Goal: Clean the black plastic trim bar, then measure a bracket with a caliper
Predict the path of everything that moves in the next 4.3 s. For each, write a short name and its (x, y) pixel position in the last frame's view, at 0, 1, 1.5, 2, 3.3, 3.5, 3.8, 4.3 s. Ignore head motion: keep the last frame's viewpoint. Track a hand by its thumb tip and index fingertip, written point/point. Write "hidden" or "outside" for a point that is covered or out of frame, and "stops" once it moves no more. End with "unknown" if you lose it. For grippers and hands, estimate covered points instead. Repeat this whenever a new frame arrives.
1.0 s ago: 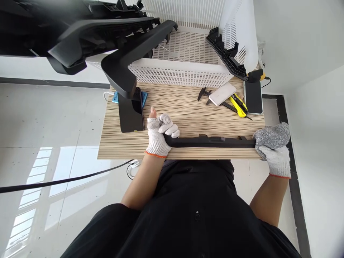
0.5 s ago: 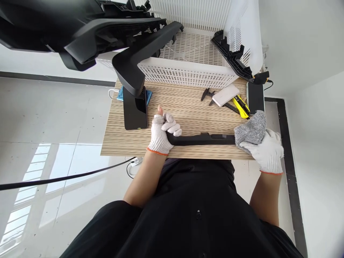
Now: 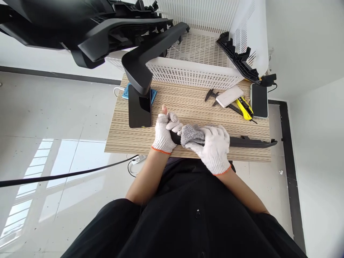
long black plastic trim bar: (231, 142) (236, 145) (217, 142) (217, 142) (218, 145) (218, 145) (236, 146) (203, 141)
grey cleaning cloth: (192, 135) (198, 141) (242, 139) (263, 143) (262, 147) (267, 147) (213, 139) (227, 135)
right hand: (186, 141)/(198, 131) (199, 145)/(192, 133) (248, 145)/(242, 133) (269, 150)/(267, 138) (261, 155)/(263, 143) (255, 155)/(260, 139) (197, 155)/(190, 141) (212, 151)/(209, 135)

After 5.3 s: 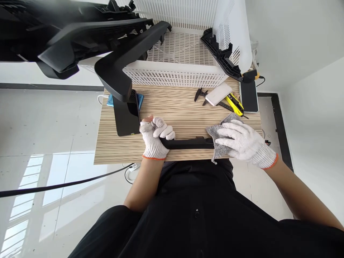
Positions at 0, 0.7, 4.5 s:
long black plastic trim bar: (205, 143) (187, 141) (211, 139)
grey cleaning cloth: (221, 135) (217, 128) (266, 133)
right hand: (225, 146)/(216, 142) (202, 145)/(189, 136) (263, 131)/(262, 127)

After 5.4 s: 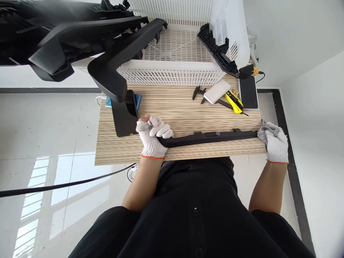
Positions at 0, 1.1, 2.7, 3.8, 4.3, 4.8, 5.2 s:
long black plastic trim bar: (210, 138) (209, 137) (200, 141) (200, 139) (232, 134) (230, 134) (185, 134)
grey cleaning cloth: (269, 130) (253, 134) (220, 140) (217, 148) (208, 136) (209, 135) (212, 137)
left hand: (143, 111)/(150, 127) (146, 113)/(152, 127) (149, 111)/(155, 128) (152, 113)/(153, 128) (152, 113)/(150, 123) (150, 111)/(147, 121) (150, 110)/(149, 121)
right hand: (263, 132)/(266, 124) (236, 132)/(238, 122) (212, 131)/(210, 131) (209, 137)/(212, 132) (161, 142)/(175, 130) (171, 141)/(178, 128) (187, 141)/(187, 126)

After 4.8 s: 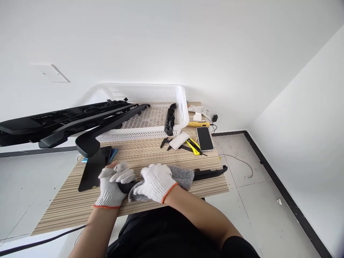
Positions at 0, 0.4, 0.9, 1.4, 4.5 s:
long black plastic trim bar: (198, 175) (152, 181) (197, 171) (193, 172) (163, 189)
left hand: (119, 163)/(114, 172) (119, 162)/(115, 172) (120, 166)/(116, 174) (121, 165)/(117, 173) (102, 167)/(105, 188)
right hand: (132, 190)/(145, 176) (149, 188)/(154, 173) (129, 191)/(146, 180) (128, 195)/(142, 183) unknown

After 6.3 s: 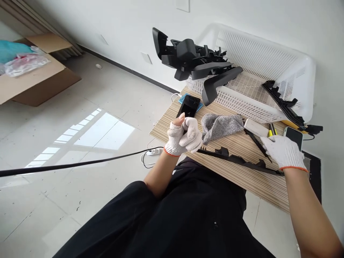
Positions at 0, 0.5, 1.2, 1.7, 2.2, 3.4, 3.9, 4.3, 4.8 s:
long black plastic trim bar: (234, 159) (235, 160) (237, 160) (260, 160) (271, 171) (269, 153) stops
black caliper: (257, 141) (253, 139) (253, 135) (295, 162) outside (292, 152) stops
left hand: (178, 103)/(184, 134) (166, 103)/(188, 132) (173, 105)/(191, 132) (202, 189)/(197, 180) outside/(220, 230) (272, 223)/(254, 209) (270, 221)/(253, 208) (267, 221)/(249, 206) (268, 221)/(252, 206)

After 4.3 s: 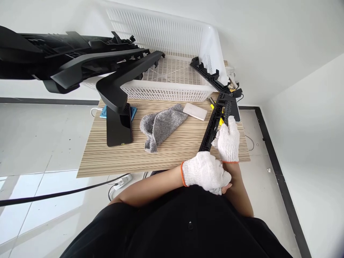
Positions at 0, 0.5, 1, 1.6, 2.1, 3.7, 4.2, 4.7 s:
black caliper: (227, 114) (227, 114) (228, 115) (240, 154) (239, 152) (235, 157) (232, 156) (229, 154)
left hand: (230, 182)/(216, 178) (231, 182)/(217, 178) (232, 179)/(220, 175) (238, 185)/(225, 174) (237, 184)/(224, 173) (222, 183)/(220, 174) unknown
right hand: (220, 122)/(228, 114) (221, 120)/(224, 113) (224, 120)/(226, 116) (237, 165)/(247, 146) (238, 161)/(239, 143) (228, 169)/(237, 150) unknown

